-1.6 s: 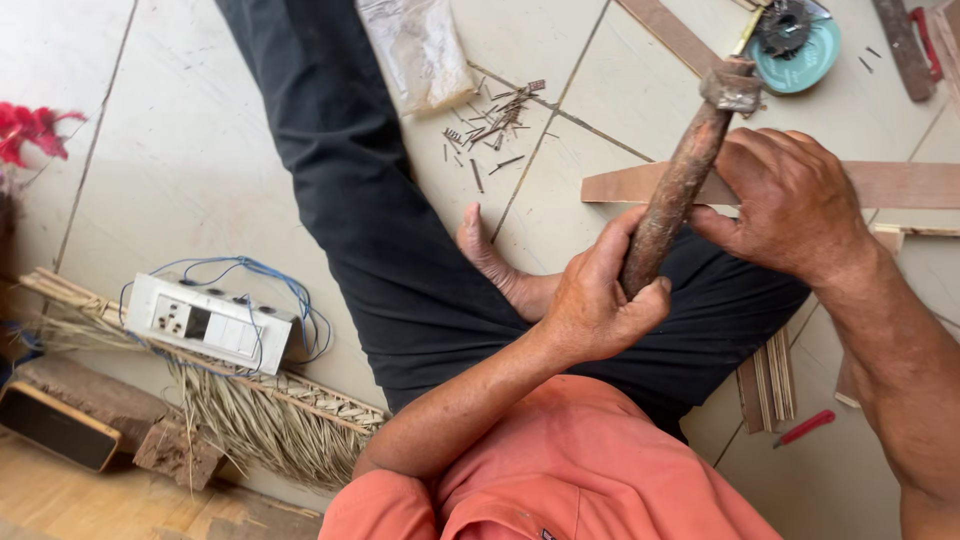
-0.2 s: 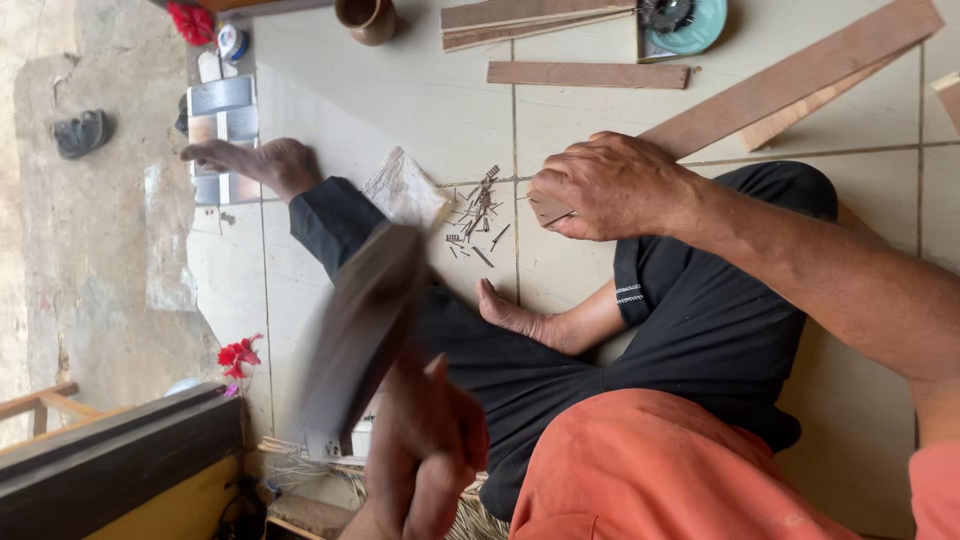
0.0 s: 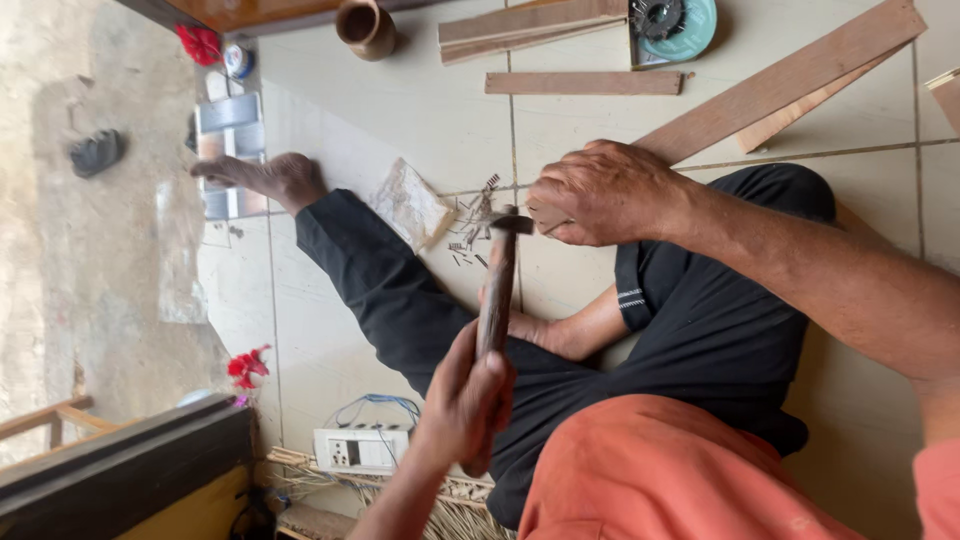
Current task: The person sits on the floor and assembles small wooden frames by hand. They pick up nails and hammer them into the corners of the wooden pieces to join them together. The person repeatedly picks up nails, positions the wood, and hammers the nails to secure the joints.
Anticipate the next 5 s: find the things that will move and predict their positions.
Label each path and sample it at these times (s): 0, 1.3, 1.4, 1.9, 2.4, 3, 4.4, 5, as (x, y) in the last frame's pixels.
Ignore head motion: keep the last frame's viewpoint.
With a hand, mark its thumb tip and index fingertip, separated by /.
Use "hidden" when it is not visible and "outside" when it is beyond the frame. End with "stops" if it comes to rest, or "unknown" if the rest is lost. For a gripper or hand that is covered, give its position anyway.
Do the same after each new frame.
wooden-handled hammer: (495, 307) (434, 350) (456, 331) (495, 289) (481, 291) (474, 241) (549, 119) (532, 123)
three-sided wooden frame: (730, 112) (733, 91) (731, 93) (733, 95) (728, 96) (730, 88) (649, 152) (653, 149)
left hand: (491, 370)/(494, 328) (459, 407)/(466, 321) (486, 382)/(488, 317) (498, 335)/(505, 316) (488, 341)/(507, 309) (518, 290)/(491, 264) (596, 223)/(591, 162) (578, 190)/(575, 147)
right hand: (559, 237)/(541, 195) (552, 223)/(531, 179) (549, 223)/(535, 179) (544, 223)/(545, 188) (551, 224)/(535, 182) (560, 231)/(543, 173) (596, 227)/(601, 166) (593, 224)/(593, 163)

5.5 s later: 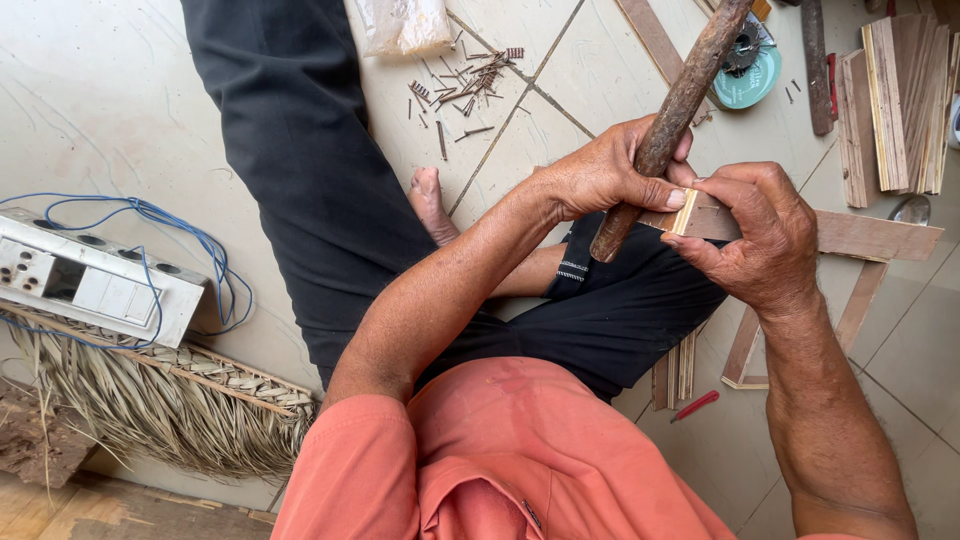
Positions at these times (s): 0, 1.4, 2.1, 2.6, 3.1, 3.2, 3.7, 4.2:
wooden-handled hammer: (682, 99) (646, 104) (623, 257) (752, 312) (581, 273) (526, 285) (463, 453) (587, 274)
left hand: (683, 203)/(685, 157) (649, 189)/(644, 153) (560, 289)/(545, 259) (662, 321)/(648, 261) (509, 308)/(510, 297) (500, 327)/(511, 341) (549, 357)/(533, 332) (518, 301)/(509, 304)
right hand: (657, 239)/(702, 185) (639, 227)/(679, 174) (679, 155)/(691, 123) (657, 166)/(681, 138) (661, 163)/(676, 139) (666, 164)/(680, 137) (664, 171)/(675, 139) (653, 169)/(668, 133)

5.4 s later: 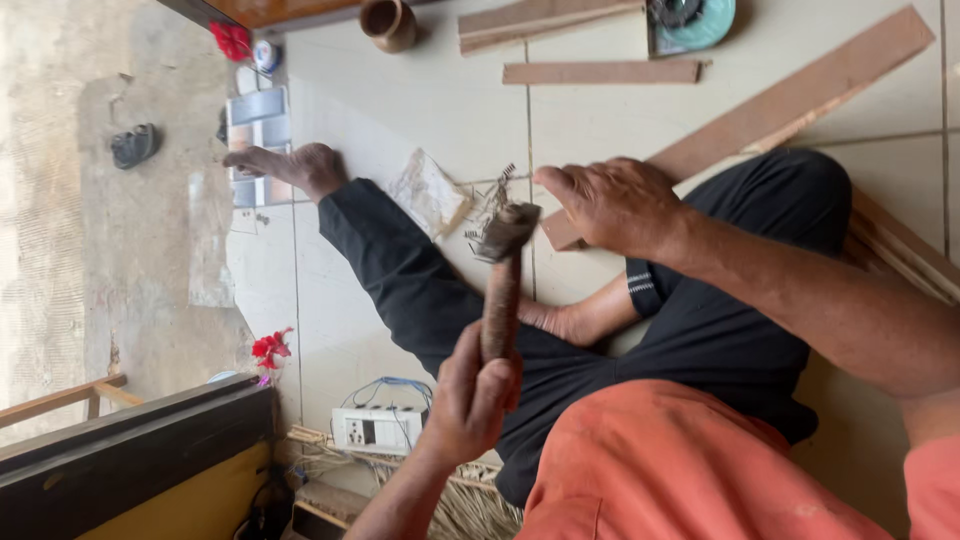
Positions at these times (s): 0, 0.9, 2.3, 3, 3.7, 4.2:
wooden-handled hammer: (501, 307) (572, 297) stops
three-sided wooden frame: (735, 132) (682, 22) (695, 153) (680, 144) (687, 144) (688, 137)
left hand: (504, 339)/(515, 317) (578, 296)/(557, 272) (554, 212)/(533, 180) (517, 174)/(533, 179) (510, 164)/(529, 172) (494, 199)/(514, 140)
right hand: (560, 198)/(546, 178) outside (816, 96)/(827, 51) (924, 61)/(893, 71) (914, 77)/(892, 85) (931, 66)/outside

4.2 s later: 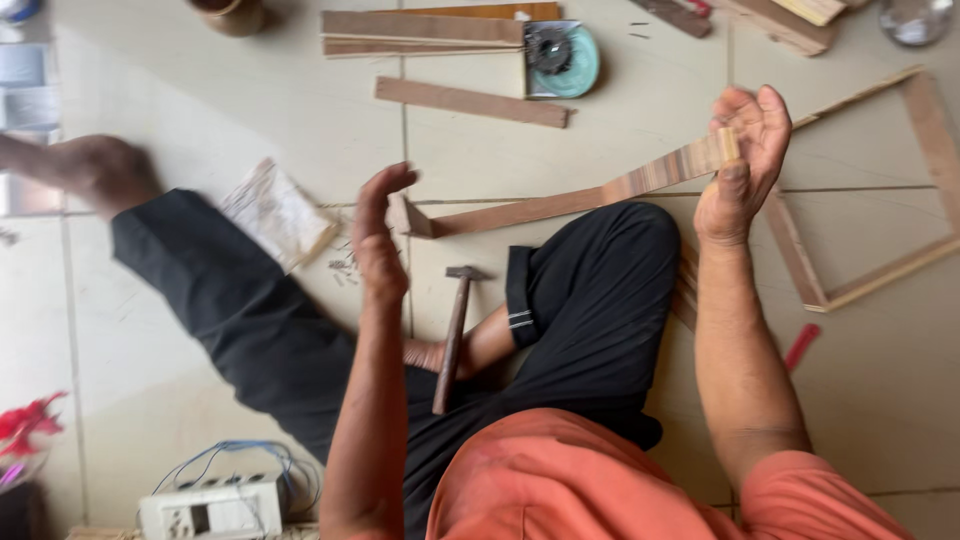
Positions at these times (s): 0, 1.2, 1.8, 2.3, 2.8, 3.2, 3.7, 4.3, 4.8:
three-sided wooden frame: (570, 202) (539, 230) (539, 230) (555, 261) (532, 252) (509, 252) (505, 247) (491, 242) (495, 232)
wooden strip with nails in its ends: (471, 102) (464, 113) (543, 191) (546, 172) (570, 164) (567, 164) (575, 165) (558, 173) (533, 173)
left hand: (371, 245)/(391, 175) (383, 314)/(379, 303) (367, 236)/(343, 183) (384, 239)/(374, 200) (397, 228)/(381, 187) (404, 220)/(375, 173) (413, 221)/(392, 178) (436, 217)/(399, 172) (449, 214)/(420, 167)
right hand: (741, 168)/(767, 90) (474, 144)/(478, 112) (587, 208)/(566, 162) (583, 186)/(558, 141) (584, 185)/(566, 135) (513, 203)/(492, 143) (525, 206)/(504, 149) (470, 224)/(443, 146) (445, 215)/(429, 157)

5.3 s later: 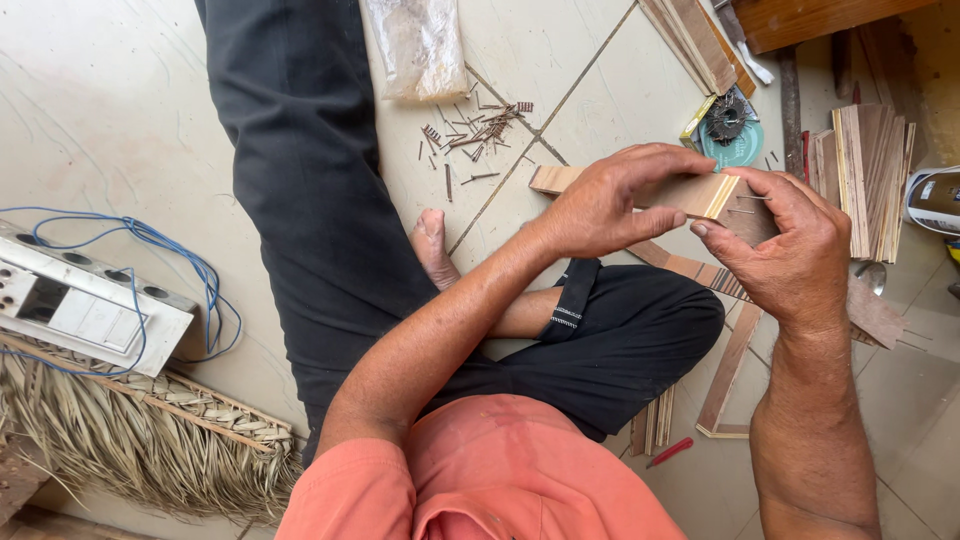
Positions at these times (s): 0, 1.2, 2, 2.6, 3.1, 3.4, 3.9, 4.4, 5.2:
wooden-handled hammer: (528, 228) (528, 228) (528, 228) (528, 228) (506, 276) (499, 295) (604, 313) (658, 310) (618, 292)
three-sided wooden frame: (682, 267) (669, 262) (664, 257) (665, 259) (752, 295) (728, 292) (718, 290) (704, 287) (710, 288)
wooden strip with nails in its ends: (813, 267) (812, 270) (815, 267) (818, 269) (818, 285) (802, 284) (777, 280) (761, 274) (764, 274)
left hand: (682, 221)/(704, 164) (708, 188)/(710, 183) (709, 180)/(708, 180) (704, 180)/(702, 172) (489, 302)/(487, 266) (482, 306)/(481, 260) (566, 385)/(540, 323) (626, 362)/(583, 299) (581, 351)/(545, 290)
right hand: (692, 227)/(728, 179) (684, 227)/(723, 184) (684, 222)/(731, 181) (690, 216)/(727, 183) (657, 219)/(691, 176) (636, 218)/(682, 176) (630, 209)/(661, 175) (609, 212)/(649, 174) (621, 213)/(650, 178)

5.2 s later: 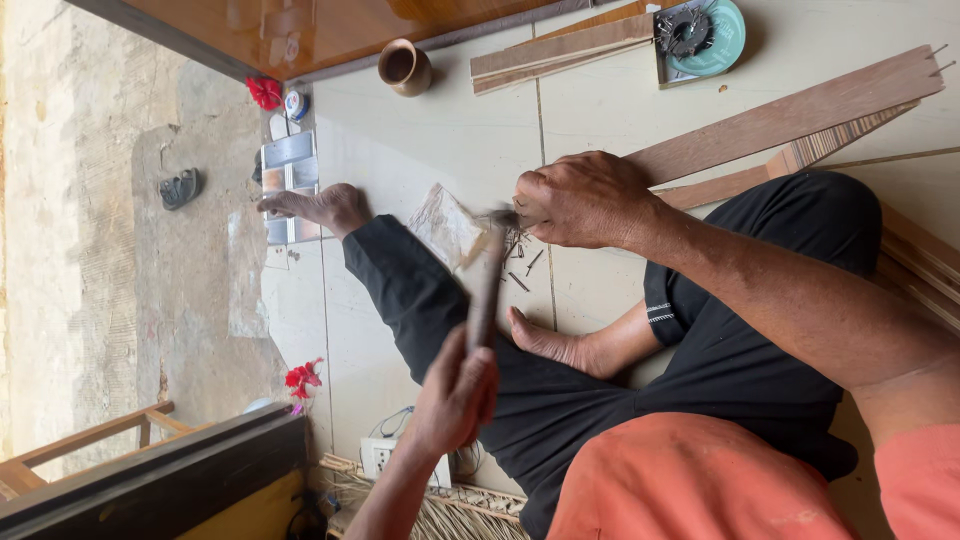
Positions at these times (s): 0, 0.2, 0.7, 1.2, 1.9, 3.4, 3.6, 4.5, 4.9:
wooden-handled hammer: (485, 307) (390, 338) (384, 319) (349, 379) (414, 304) (466, 289) (461, 285) (512, 296) (508, 296)
three-sided wooden frame: (713, 191) (712, 192) (712, 192) (712, 191) (714, 192) (594, 229) (594, 232) (606, 224) (609, 225)
wooden strip with nails in its ends: (735, 137) (730, 138) (733, 138) (733, 138) (731, 138) (682, 147) (674, 148) (655, 137) (649, 136)
left hand: (470, 359)/(478, 331) (404, 440)/(419, 372) (409, 422)/(428, 367) (452, 369)/(461, 328) (438, 377)/(458, 331) (540, 314)/(542, 289) (544, 310)/(556, 287) (590, 334)/(603, 309) (587, 333)/(600, 307)
right hand: (538, 232)/(536, 196) (540, 231)/(532, 196) (537, 228)/(532, 193) (540, 230)/(534, 193) (536, 232)/(532, 195) (571, 210)/(552, 169) (577, 207)/(562, 168) (594, 193)/(565, 191) (594, 200)/(541, 151)

